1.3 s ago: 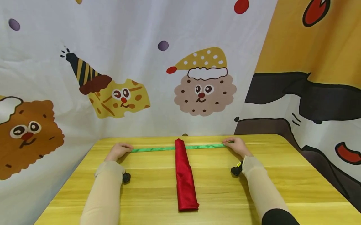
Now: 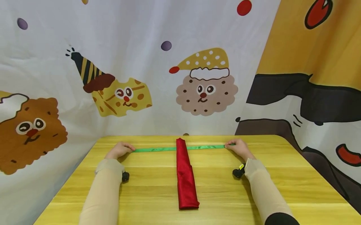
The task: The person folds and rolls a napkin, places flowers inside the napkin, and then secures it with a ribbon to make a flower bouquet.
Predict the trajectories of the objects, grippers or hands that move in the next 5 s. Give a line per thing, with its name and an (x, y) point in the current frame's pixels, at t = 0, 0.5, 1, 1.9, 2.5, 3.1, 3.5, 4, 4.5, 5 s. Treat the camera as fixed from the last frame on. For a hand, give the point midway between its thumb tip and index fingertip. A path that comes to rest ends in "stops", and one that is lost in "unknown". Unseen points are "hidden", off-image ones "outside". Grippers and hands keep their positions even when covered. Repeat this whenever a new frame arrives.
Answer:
green satin ribbon: (175, 149) (175, 152) (175, 155) (175, 159) stops
left hand: (133, 152) (132, 155) (132, 157) (132, 161) (131, 164) (132, 156) (146, 144) (162, 151) (171, 153) (173, 152)
right hand: (226, 146) (228, 149) (231, 151) (235, 156) (235, 158) (236, 151) (222, 141) (205, 146) (196, 151) (196, 154)

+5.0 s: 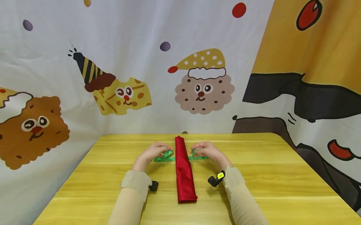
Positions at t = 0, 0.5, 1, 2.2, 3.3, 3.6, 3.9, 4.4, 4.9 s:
green satin ribbon: (174, 159) (173, 159) (173, 159) (174, 160) (179, 150) (179, 152) (180, 150) stops
left hand: (172, 149) (173, 150) (172, 150) (174, 149) (174, 153) (176, 154) (180, 152) (182, 148) (182, 149)
right hand: (194, 151) (194, 150) (192, 150) (194, 149) (183, 155) (182, 155) (186, 153) stops

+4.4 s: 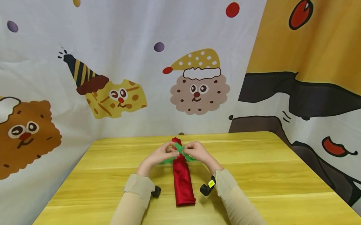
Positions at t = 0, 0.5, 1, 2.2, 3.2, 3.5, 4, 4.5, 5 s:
green satin ribbon: (179, 150) (180, 152) (177, 153) (177, 159) stops
left hand: (179, 150) (178, 151) (171, 150) (140, 158) (128, 163) (127, 164) (126, 160) (147, 149) (168, 156)
right hand: (184, 153) (184, 155) (186, 150) (210, 157) (223, 155) (224, 157) (227, 153) (224, 145) (192, 150)

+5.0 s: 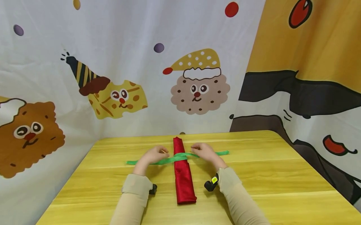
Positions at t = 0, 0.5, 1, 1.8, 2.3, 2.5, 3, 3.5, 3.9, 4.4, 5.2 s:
left hand: (169, 154) (172, 162) (173, 159) (171, 162) (174, 158) (177, 157) (174, 159) (179, 157) (176, 160) stops
right hand: (192, 149) (188, 156) (187, 153) (187, 156) (186, 153) (185, 152) (185, 153) (186, 154) (186, 154) (188, 153) (180, 161)

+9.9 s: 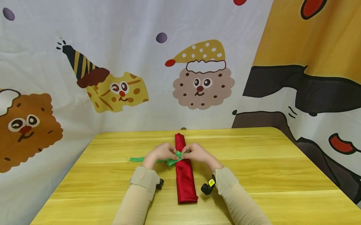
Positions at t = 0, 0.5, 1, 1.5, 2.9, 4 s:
right hand: (182, 157) (186, 155) (182, 157) (187, 150) (185, 156) (189, 154)

